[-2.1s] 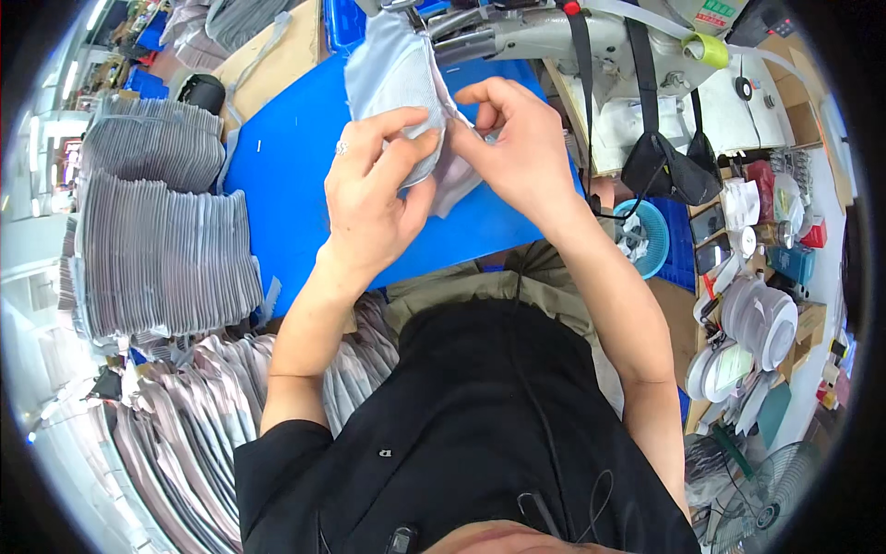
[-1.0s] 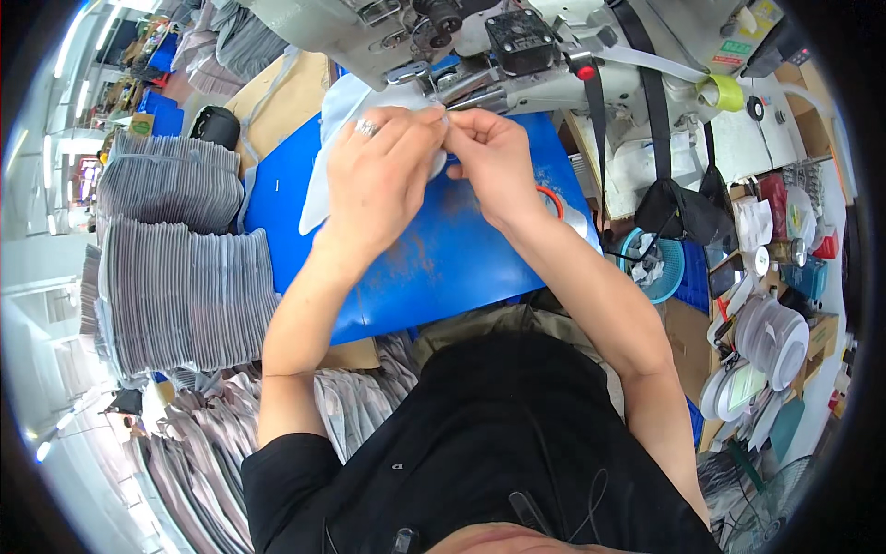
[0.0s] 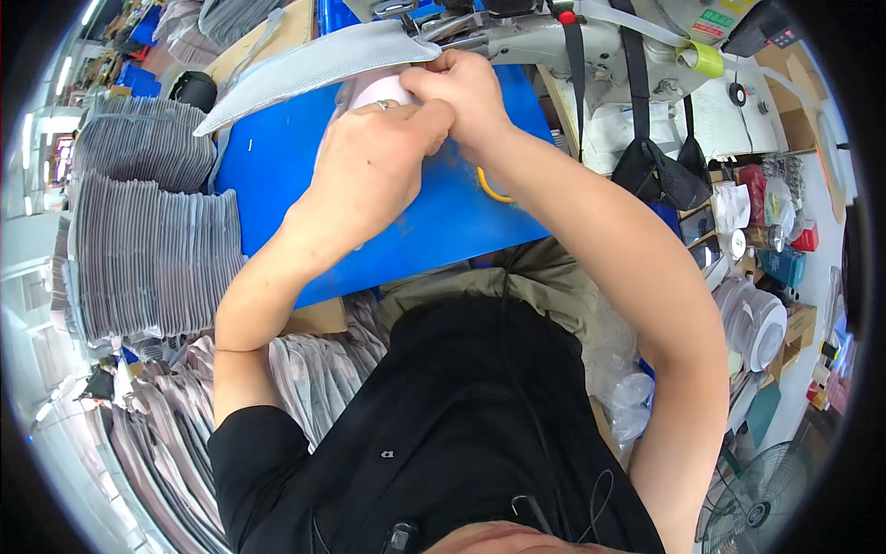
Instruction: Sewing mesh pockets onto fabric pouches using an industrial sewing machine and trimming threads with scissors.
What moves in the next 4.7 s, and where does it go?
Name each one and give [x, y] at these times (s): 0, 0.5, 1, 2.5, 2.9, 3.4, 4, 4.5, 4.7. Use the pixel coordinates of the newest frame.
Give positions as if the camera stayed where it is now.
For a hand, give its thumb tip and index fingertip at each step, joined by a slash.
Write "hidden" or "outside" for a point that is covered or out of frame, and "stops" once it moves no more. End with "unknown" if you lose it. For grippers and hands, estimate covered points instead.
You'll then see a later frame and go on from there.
gray pouch with mesh pocket: [339, 72] [381, 109] [368, 105] [378, 118] [375, 74] [361, 98] [398, 75] [355, 153] [346, 152]
left hand: [414, 143]/[426, 136] [316, 93]/[365, 40] [327, 78]/[380, 51] [439, 175]/[454, 137] [420, 120]/[434, 89] [402, 144]/[376, 105] [420, 152]/[452, 108] [324, 78]/[388, 51] [328, 77]/[384, 42]
right hand: [407, 84]/[408, 75] [427, 91]/[414, 69] [421, 79]/[418, 67] [454, 160]/[446, 147] [426, 97]/[417, 93] [402, 62]/[408, 64] [426, 93]/[415, 74] [423, 94]/[417, 77] [420, 81]/[419, 71]

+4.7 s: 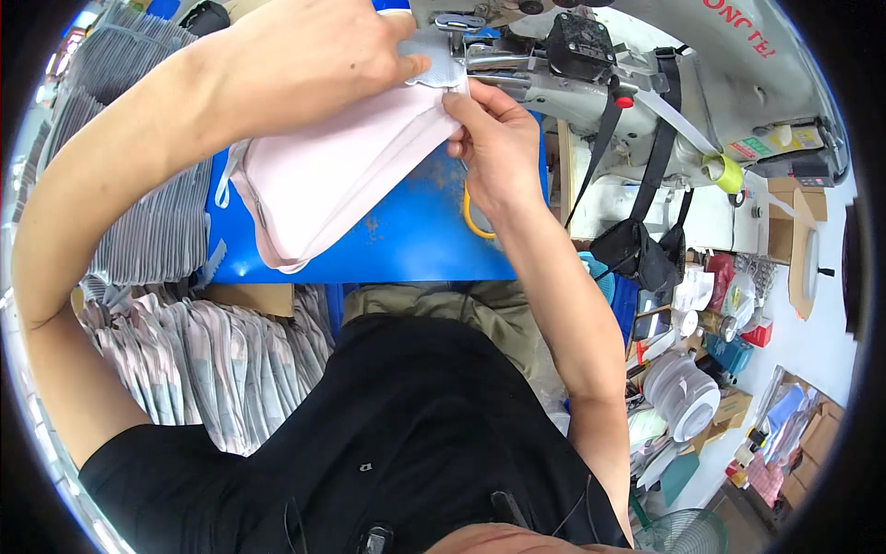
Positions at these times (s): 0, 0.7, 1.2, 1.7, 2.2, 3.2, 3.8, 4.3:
gray pouch with mesh pocket: [346, 152] [348, 134] [408, 160] [385, 148] [372, 68] [362, 63] [372, 86] [285, 85]
left hand: [355, 67]/[426, 49] [428, 131]/[439, 103] [446, 295]/[464, 235] [445, 258]/[473, 233] [430, 141]/[455, 123] [312, 82]/[411, 70] [323, 67]/[389, 54] [375, 154]/[379, 134]
right hand: [445, 100]/[446, 86] [454, 106]/[454, 86] [470, 260]/[466, 239] [454, 228]/[450, 208] [444, 119]/[434, 113] [443, 103]/[453, 89] [444, 95]/[448, 86] [451, 89]/[452, 82]

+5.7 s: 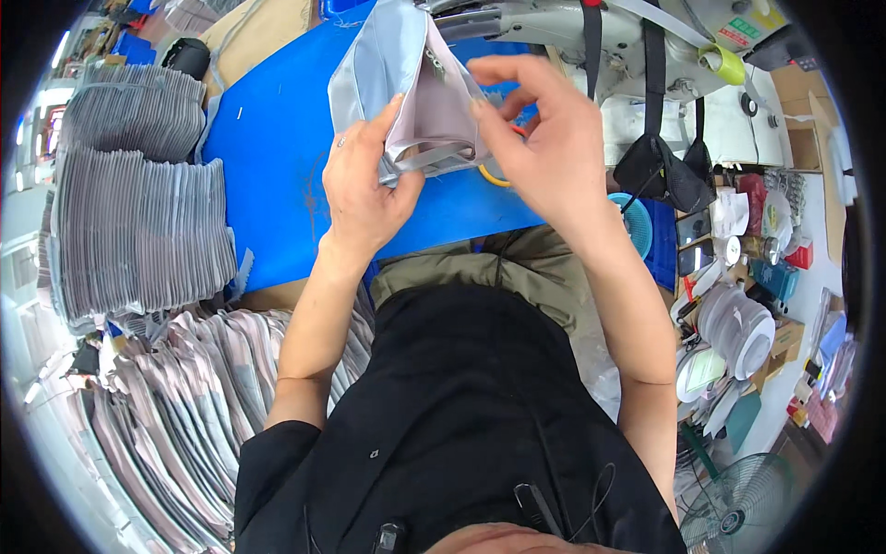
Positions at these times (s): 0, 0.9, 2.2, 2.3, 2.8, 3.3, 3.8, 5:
gray pouch with mesh pocket: [401, 94] [402, 96] [297, 55] [392, 49] [359, 50] [360, 68] [359, 76] [249, 66]
left hand: [404, 161]/[398, 95] [388, 124]/[388, 88] [408, 51]/[428, 26] [400, 54]/[418, 19] [350, 74]/[386, 14] [353, 61]/[409, 34] [352, 54]/[416, 16] [367, 45]/[382, 19]
right hand: [468, 122]/[467, 83] [458, 105]/[481, 73] [425, 35]/[419, 37] [426, 33]/[423, 35] [412, 41]/[418, 40] [426, 71]/[430, 55] [433, 42]/[428, 50] [415, 41]/[421, 40]

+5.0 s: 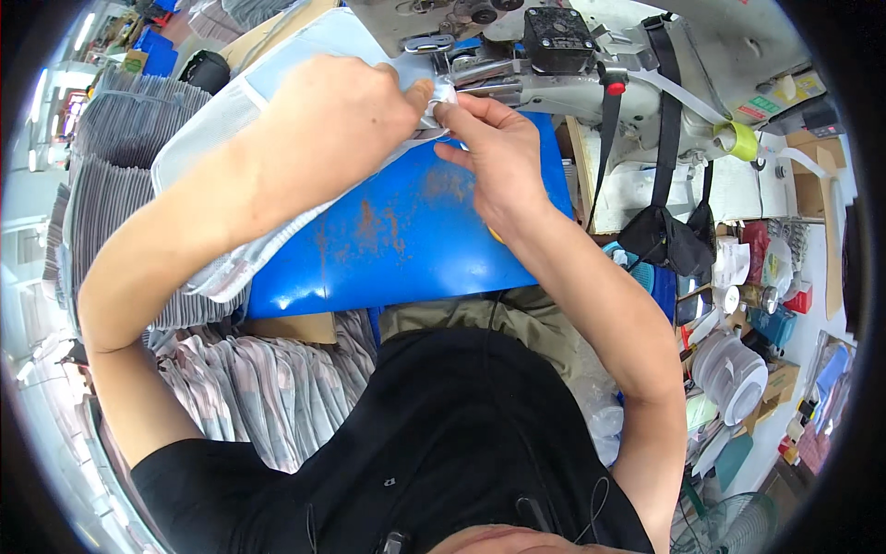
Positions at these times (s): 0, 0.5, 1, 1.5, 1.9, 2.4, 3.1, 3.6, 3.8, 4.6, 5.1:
gray pouch with mesh pocket: [270, 118] [303, 169] [432, 206] [420, 182] [432, 192] [409, 209] [435, 204] [428, 178] [416, 176] [384, 184] [379, 181]
left hand: [389, 112]/[406, 82] [419, 137]/[434, 87] [446, 136]/[429, 90] [479, 246]/[468, 172] [415, 215]/[403, 185] [333, 226]/[330, 200] [418, 151]/[431, 111] [388, 131]/[382, 92] [351, 195]/[350, 176] [309, 222]/[299, 188] [297, 219]/[289, 187]
right hand: [437, 104]/[443, 100] [446, 104]/[447, 103] [447, 120]/[439, 111] [447, 109]/[443, 101] [454, 138]/[461, 102] [459, 132]/[440, 109] [447, 161]/[434, 100] [459, 129]/[445, 92] [457, 125]/[441, 96] [474, 224]/[485, 187] [482, 218]/[470, 179]

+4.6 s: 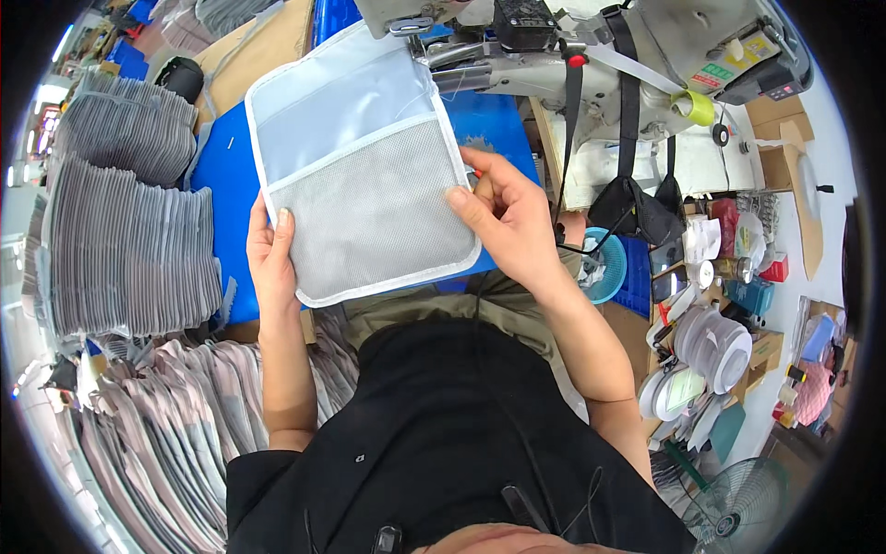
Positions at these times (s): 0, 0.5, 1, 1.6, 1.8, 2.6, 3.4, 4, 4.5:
gray pouch with mesh pocket: [360, 169] [356, 165] [335, 122] [342, 94] [342, 96] [337, 185] [236, 198] [308, 187] [361, 218]
scissors with yellow and red handles: [473, 172] [473, 172] [473, 172] [473, 172] [473, 172] [473, 192] [475, 209] [477, 199] [477, 199]
left hand: [287, 212]/[276, 181] [276, 209]/[266, 181] [259, 153]/[252, 125] [257, 120]/[251, 99] [266, 130]/[254, 108] [287, 229]/[295, 208] [273, 248]/[286, 228] [314, 250]/[316, 215] [266, 233]/[254, 195]
right hand: [449, 199]/[457, 165] [457, 191]/[443, 158] [441, 116]/[422, 96] unknown

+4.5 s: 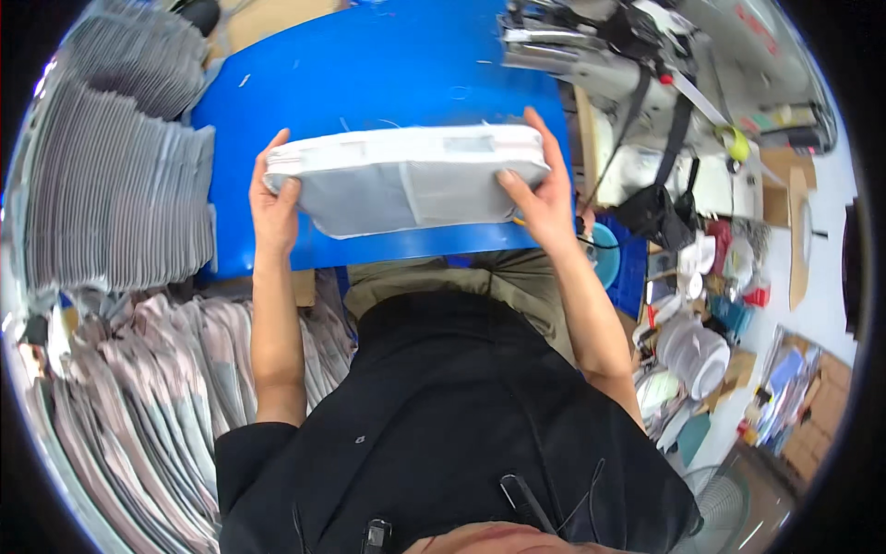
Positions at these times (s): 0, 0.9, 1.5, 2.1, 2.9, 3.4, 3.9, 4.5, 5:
gray pouch with mesh pocket: [408, 177] [405, 197] [415, 194] [407, 206] outside hidden hidden hidden hidden
pink fabric pouch shell: hidden hidden hidden hidden hidden hidden [58, 433] [396, 112] [417, 194]
left hand: [291, 177]/[278, 133] [277, 176]/[296, 155] [223, 207]/[244, 153] [284, 188]/[299, 176] [216, 172]/[203, 156] unknown
right hand: [497, 173]/[525, 115] [544, 146]/[515, 126] [516, 166]/[526, 125] [540, 177]/[527, 151] [542, 162]/[533, 140] unknown

